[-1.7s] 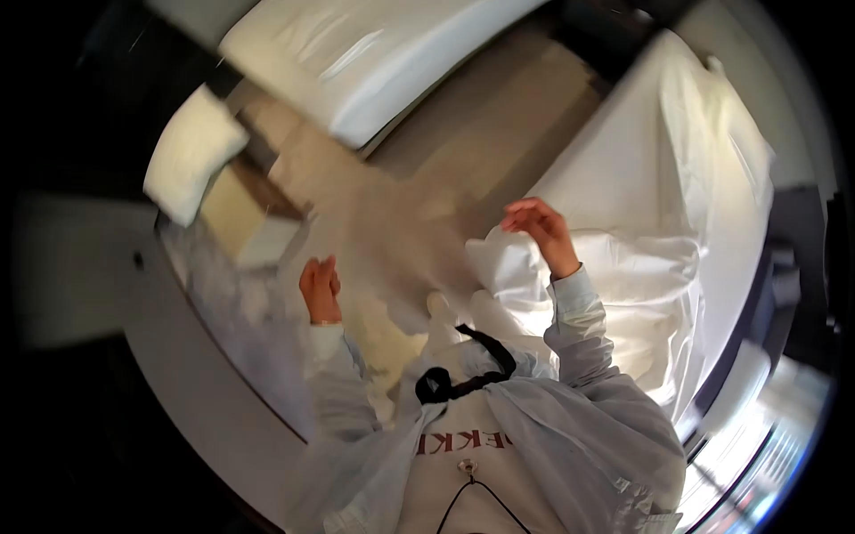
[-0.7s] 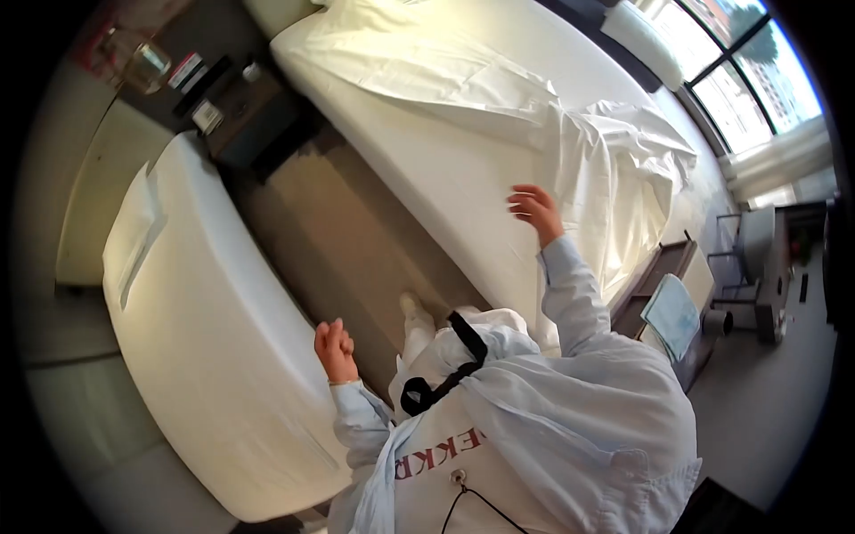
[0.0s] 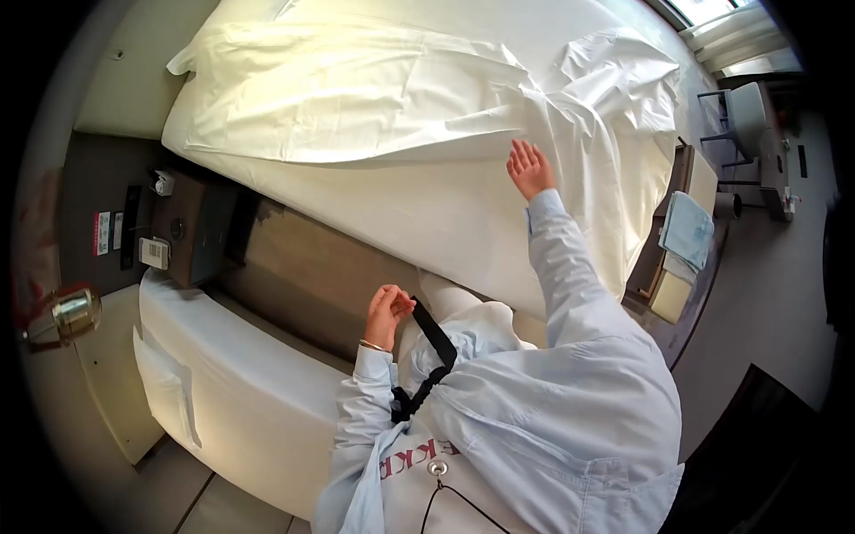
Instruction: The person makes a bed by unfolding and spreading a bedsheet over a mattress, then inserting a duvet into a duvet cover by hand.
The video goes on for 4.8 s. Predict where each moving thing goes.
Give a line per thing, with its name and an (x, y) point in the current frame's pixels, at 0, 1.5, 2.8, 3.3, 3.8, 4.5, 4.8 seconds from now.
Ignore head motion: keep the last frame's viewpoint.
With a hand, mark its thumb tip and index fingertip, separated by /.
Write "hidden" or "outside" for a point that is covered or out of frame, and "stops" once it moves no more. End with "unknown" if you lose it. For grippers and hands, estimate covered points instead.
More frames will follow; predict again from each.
white bedsheet: (461, 100) (458, 134) (315, 148) (265, 90) (280, 111) (225, 96) (192, 98)
left hand: (392, 287)/(398, 292) (355, 162)/(349, 164) (300, 263)/(263, 240) (249, 252)/(242, 243) (226, 178)/(228, 180) (140, 119)/(143, 122) (140, 124)/(139, 121)
right hand: (534, 148)/(523, 141) (566, 338)/(568, 317) (292, 297)/(285, 300) (233, 156)/(219, 149) (272, 32)/(291, 18) outside outside

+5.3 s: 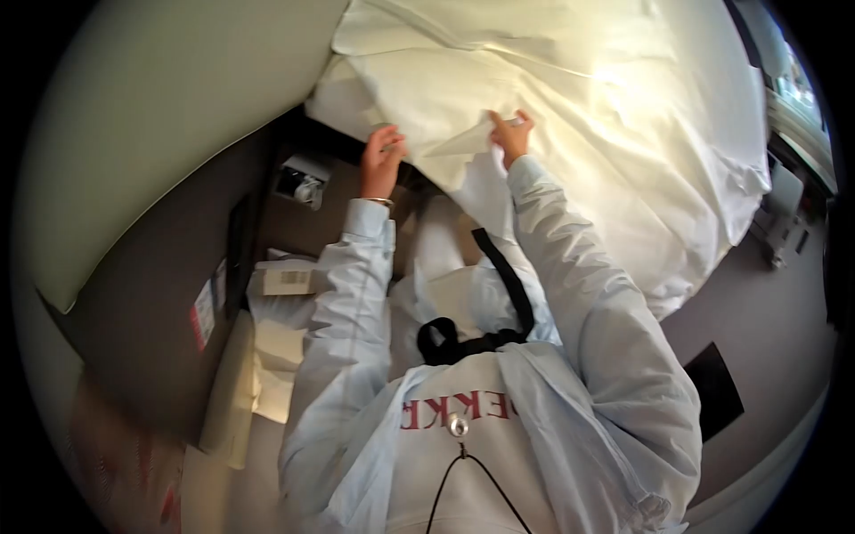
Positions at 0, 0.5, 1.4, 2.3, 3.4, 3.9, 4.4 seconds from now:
white bedsheet: (588, 120) (568, 151) (604, 83) (604, 83) (683, 259) (687, 274) (647, 136)
left hand: (401, 143)/(396, 130) (329, 170)/(307, 154) (629, 321)/(634, 319) (662, 327)/(663, 321) (662, 287)/(659, 282) (639, 307)/(637, 304) (674, 307)/(672, 297)
right hand: (490, 113)/(516, 113) (391, 229)/(366, 214) (589, 386)/(594, 380) (653, 368)/(655, 364) (669, 313)/(663, 308) (671, 323)/(668, 312) (653, 340)/(651, 342)

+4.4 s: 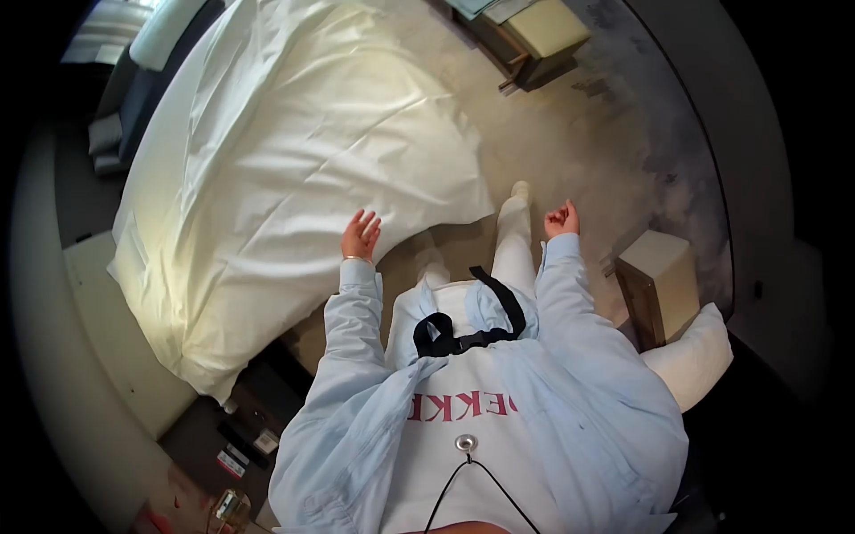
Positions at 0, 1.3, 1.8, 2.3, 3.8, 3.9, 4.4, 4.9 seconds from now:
white bedsheet: (294, 180) (294, 180) (294, 180) (294, 180) (294, 180) outside outside outside
left hand: (358, 220)/(360, 210) outside outside outside outside outside outside outside
right hand: (569, 199)/(567, 209) outside outside unknown

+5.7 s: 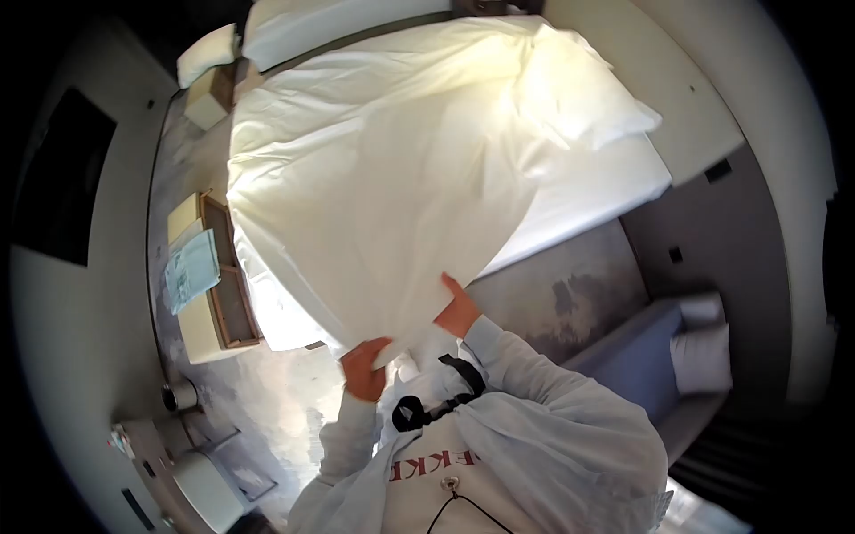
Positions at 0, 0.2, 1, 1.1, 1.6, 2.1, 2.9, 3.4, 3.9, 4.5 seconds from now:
white bedsheet: (401, 167) (382, 173) (465, 202) (481, 203) (503, 174) (543, 186) (559, 166) (560, 190) (559, 218) (415, 154)
left hand: (384, 354)/(389, 342) (341, 404)/(340, 396) (462, 339)/(469, 329) (489, 345)/(493, 334) (551, 323)/(546, 314) (617, 269)/(625, 264) (683, 235)/(681, 229) (578, 325)/(570, 311) (606, 315)/(592, 318) (630, 308)/(629, 326)
right hand: (444, 274)/(426, 275) (497, 205)/(483, 204) (508, 340)/(498, 346) (551, 306)/(529, 314) (650, 174)/(632, 170) (666, 295)/(654, 284) (732, 170)/(720, 162) (724, 244)/(721, 245) (743, 217)/(746, 220) (703, 179)/(699, 173)

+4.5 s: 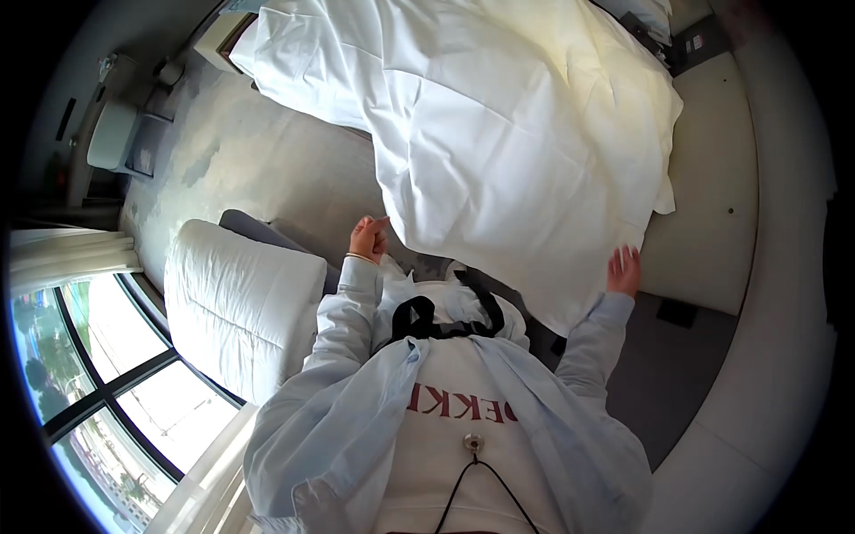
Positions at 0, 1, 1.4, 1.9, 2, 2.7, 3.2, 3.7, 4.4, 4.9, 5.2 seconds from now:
white bedsheet: (501, 120) (501, 120) (501, 120) (501, 120) (501, 120) outside outside outside outside outside outside
left hand: (386, 218)/(365, 229) (219, 216)/(211, 233) (206, 144)/(194, 156) (210, 142)/(200, 149) (201, 121)/(191, 127) (243, 29)/(254, 36) (232, 54)/(239, 60) (246, 37)/(252, 42) (247, 44)/(254, 49) (263, 7)/(272, 13) (218, 3)/(227, 8)
right hand: (628, 253)/(632, 248) (328, 85)/(330, 85) (226, 71)/(223, 71) (251, 99)/(249, 98) (253, 98)/(252, 97) outside (331, 38)/(335, 46) (369, 24)/(362, 27) (360, 31)/(352, 34) outside (206, 10)/(204, 15)

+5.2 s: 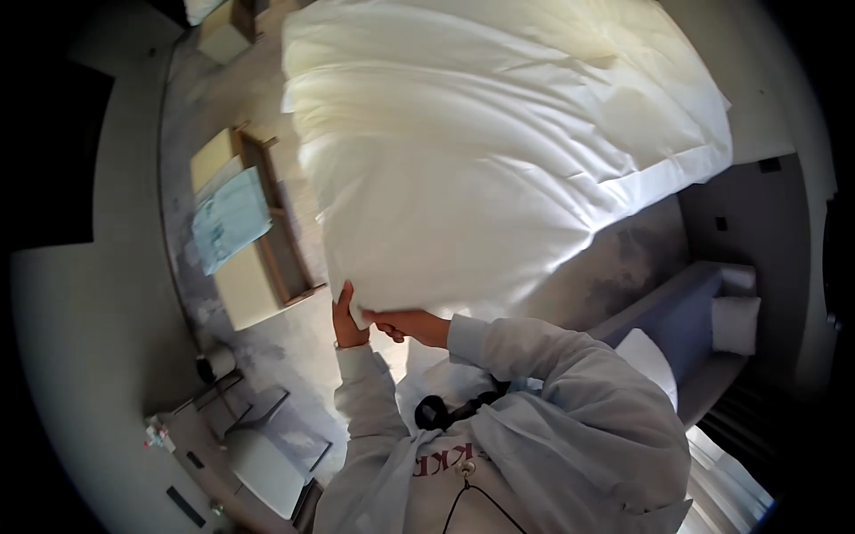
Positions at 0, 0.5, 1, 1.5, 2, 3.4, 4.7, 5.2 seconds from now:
white bedsheet: (494, 140) (432, 198) (400, 239) (412, 160) (428, 116) (309, 59) (503, 117) (503, 117)
left hand: (340, 284)/(354, 272) (359, 383)/(358, 384) (408, 388)/(396, 387) (332, 367)/(331, 354) (260, 285)/(269, 277) (313, 170)/(319, 179) (252, 136)/(259, 138) (255, 116)/(262, 116)
right hand: (369, 316)/(383, 323) (398, 346)/(406, 342) (367, 341)/(378, 316) (418, 210)/(423, 211) (448, 204)/(454, 185) (264, 177)/(267, 181) (318, 78)/(322, 77) (365, 52)/(363, 66)

